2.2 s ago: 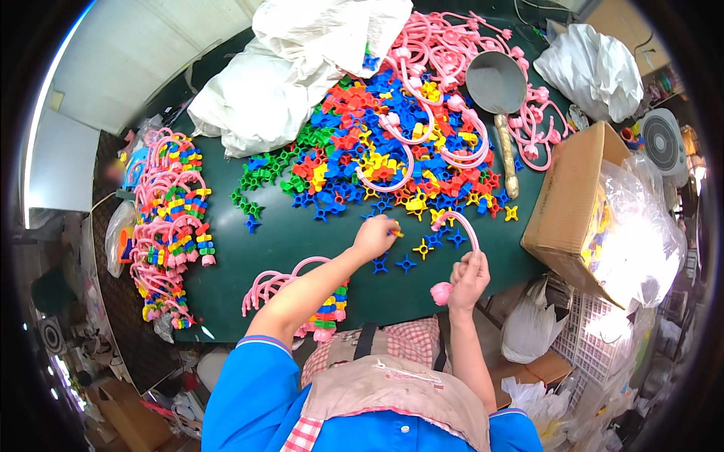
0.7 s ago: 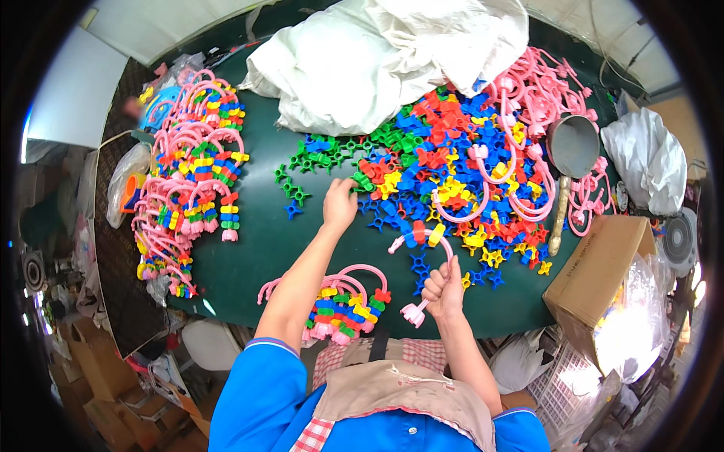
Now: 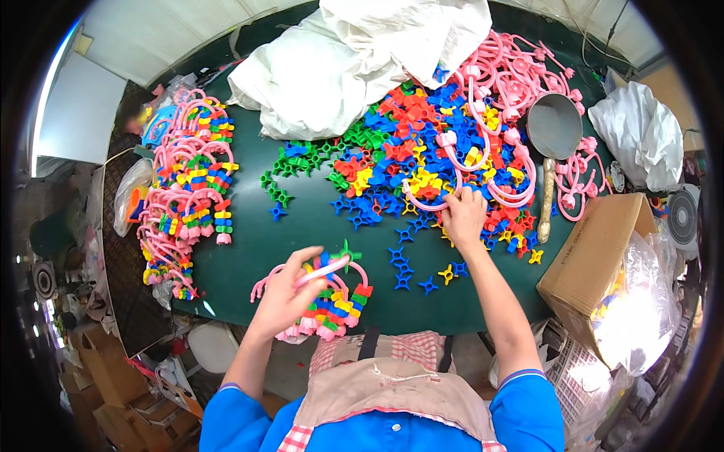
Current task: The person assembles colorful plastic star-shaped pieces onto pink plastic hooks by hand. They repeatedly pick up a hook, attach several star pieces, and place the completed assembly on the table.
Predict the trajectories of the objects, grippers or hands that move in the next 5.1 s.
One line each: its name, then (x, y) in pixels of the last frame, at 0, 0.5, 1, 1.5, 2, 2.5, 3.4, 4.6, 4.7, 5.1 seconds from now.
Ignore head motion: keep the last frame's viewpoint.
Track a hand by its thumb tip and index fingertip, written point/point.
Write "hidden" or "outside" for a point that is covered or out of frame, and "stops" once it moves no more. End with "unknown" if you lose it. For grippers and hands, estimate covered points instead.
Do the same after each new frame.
pink plastic hook: (452, 198) (517, 214) (505, 260) (483, 232) (463, 247) (413, 248) (477, 292) (483, 262) (484, 256) (418, 274)
green star piece: hidden hidden hidden (333, 179) (331, 177) (373, 230) (472, 285) (475, 250) (473, 244) (460, 273)
red star piece: hidden hidden hidden hidden hidden (368, 238) (462, 274) (466, 241) (463, 237) (452, 274)
blue star piece: hidden hidden hidden hidden hidden (362, 246) (451, 270) (456, 236) (452, 233) (439, 273)
yellow star piece: hidden hidden hidden hidden hidden hidden (447, 233) (432, 241) (435, 240) (426, 272)
left hand: (325, 286)/(319, 257) (344, 242)/(343, 227) (378, 207)/(378, 204) (334, 189)/(337, 179) (339, 197)/(346, 193) (370, 230)/(374, 222) (452, 253)/(449, 243) (427, 240)/(425, 232) (425, 238)/(425, 233) (426, 281)/(420, 247)
right hand: (450, 208)/(448, 199) (521, 218)/(515, 209) (509, 271)/(502, 264) (489, 245)/(482, 240) (468, 256)/(461, 251) (420, 249)/(411, 268) (479, 292)/(474, 307) (484, 268)/(471, 279) (484, 263)/(473, 278) (482, 225)/(492, 213)

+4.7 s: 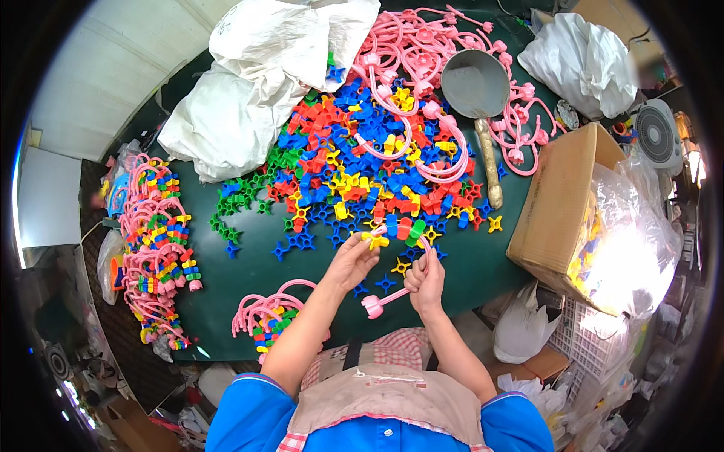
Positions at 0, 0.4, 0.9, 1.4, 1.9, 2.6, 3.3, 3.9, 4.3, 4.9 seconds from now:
pink plastic hook: (425, 243) (346, 281) (257, 317) hidden hidden hidden hidden hidden hidden hidden
pink plastic hook: (459, 173) (459, 173) (485, 130) (503, 180) (459, 251) (365, 223) (366, 227) (319, 276) (226, 334) hidden
pink plastic hook: (459, 165) (459, 165) (472, 136) (441, 176) stops
bunch of pink hooks with stars: (275, 316) (275, 316) (275, 316) (275, 316) (275, 316) (275, 316) (275, 316) (275, 316) (273, 336) (282, 329)
green star piece: (416, 233) (398, 268) hidden hidden hidden hidden hidden hidden hidden hidden
red star piece: (404, 228) (389, 271) hidden hidden hidden hidden hidden hidden hidden hidden
blue star piece: (391, 227) (375, 273) hidden hidden hidden hidden hidden hidden hidden hidden
yellow star piece: (376, 238) (359, 275) hidden hidden hidden hidden hidden hidden hidden hidden
red star piece: hidden hidden hidden hidden hidden (318, 240) (370, 220) (321, 269) hidden hidden
yellow star piece: hidden hidden hidden hidden hidden (313, 249) (352, 212) (311, 265) hidden hidden
blue star piece: hidden hidden hidden hidden hidden (307, 256) (340, 212) (299, 266) hidden hidden
green star piece: hidden hidden hidden hidden hidden hidden (303, 230) (288, 269) hidden hidden
left hand: (366, 239)/(365, 234) (361, 284)/(352, 251) (252, 330)/(256, 317) (345, 267)/(349, 257) (344, 260)/(347, 252) (312, 238)/(316, 231) (302, 236)/(304, 224) (282, 270)/(287, 263) (218, 341)/(223, 336) (266, 311)/(257, 299)
right hand: (433, 249)/(424, 267) (424, 211)/(432, 195) (487, 140)/(487, 123) (508, 183)/(498, 175) (468, 261)/(457, 253) (376, 230)/(368, 244) (372, 225)/(362, 240) (332, 266)/(324, 272) (303, 300)/(298, 270) (291, 322)/(278, 284)

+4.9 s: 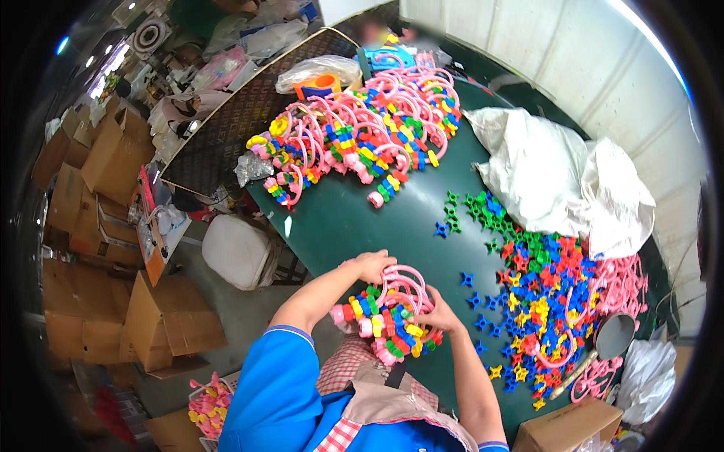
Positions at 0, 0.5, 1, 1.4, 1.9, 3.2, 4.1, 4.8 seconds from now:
pink plastic hook: (569, 354) (569, 354) (569, 354) (569, 354) (569, 354) (484, 428) (540, 374) (517, 358)
bunch of pink hooks with stars: (388, 313) (333, 205) (329, 173) (336, 171) stops
left hand: (387, 285)/(391, 269) (337, 163)/(340, 156) (334, 207)/(317, 176) (331, 193)/(321, 160) (420, 329)/(433, 316) (507, 356)/(512, 355) (517, 335)/(519, 331) (464, 265)/(470, 263)
right hand: (409, 321)/(424, 286) (353, 208)/(371, 182) (337, 206)/(374, 180) (357, 202)/(390, 182) (543, 374)/(546, 378) (484, 435)/(481, 427) (529, 392)/(516, 392) (516, 367)/(506, 373)

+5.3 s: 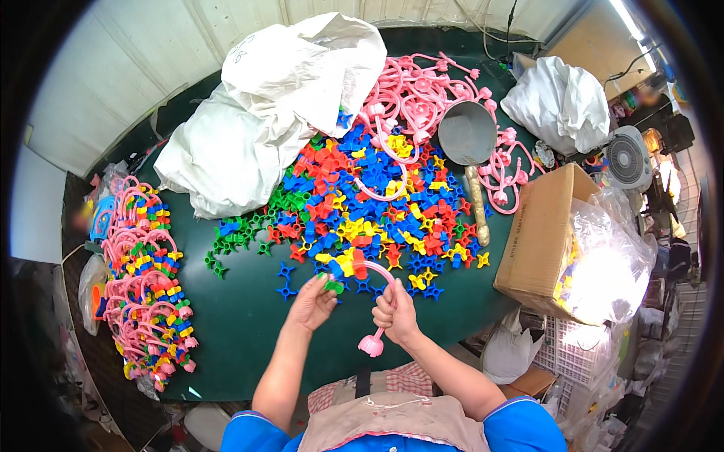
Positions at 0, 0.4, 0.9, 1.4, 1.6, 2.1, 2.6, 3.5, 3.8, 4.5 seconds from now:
pink plastic hook: (389, 279) (342, 291) (265, 346) (274, 343) stops
pink plastic hook: (413, 158) (413, 158) (430, 177) (448, 321) (438, 337) (387, 281) (398, 309) (360, 284) (372, 251) (282, 339)
pink plastic hook: (399, 193) (399, 193) (399, 193) (399, 193) (399, 193) (399, 193) (399, 193) (399, 193) (399, 193) (406, 162)
red star piece: (359, 264) (354, 293) (299, 371) stops
yellow star piece: (346, 263) (351, 290) (296, 363) stops
blue star piece: (335, 268) (338, 291) (292, 356) stops
green star piece: (334, 287) (321, 302) (287, 348) stops
red star piece: hidden hidden hidden hidden (284, 234) (327, 267) (375, 302) (371, 284) (379, 254) (308, 371)
green star piece: hidden hidden hidden (264, 239) (274, 247) (303, 267) (365, 307) (359, 283) (360, 248) (307, 363)
blue star piece: hidden hidden hidden hidden hidden hidden (356, 315) (345, 282) (344, 248) (304, 356)
yellow star piece: hidden hidden hidden hidden hidden hidden hidden (354, 260) (321, 266) (298, 347)
left hand: (322, 275)/(326, 274) (321, 305)/(315, 286) (274, 317)/(265, 303) (271, 249)/(269, 241) (289, 256)/(289, 245) (309, 272)/(308, 258) (346, 285)/(348, 268) (343, 258)/(347, 255) (310, 269)/(312, 266) (274, 332)/(272, 324)
right hand: (400, 278)/(393, 301) (381, 230)/(386, 220) (429, 174)/(428, 169) (459, 312)/(454, 312) (446, 343)/(439, 346) (406, 291)/(400, 308) (410, 306)/(409, 327) (382, 274)/(383, 297) (391, 251)/(391, 279) (418, 178)/(418, 172)

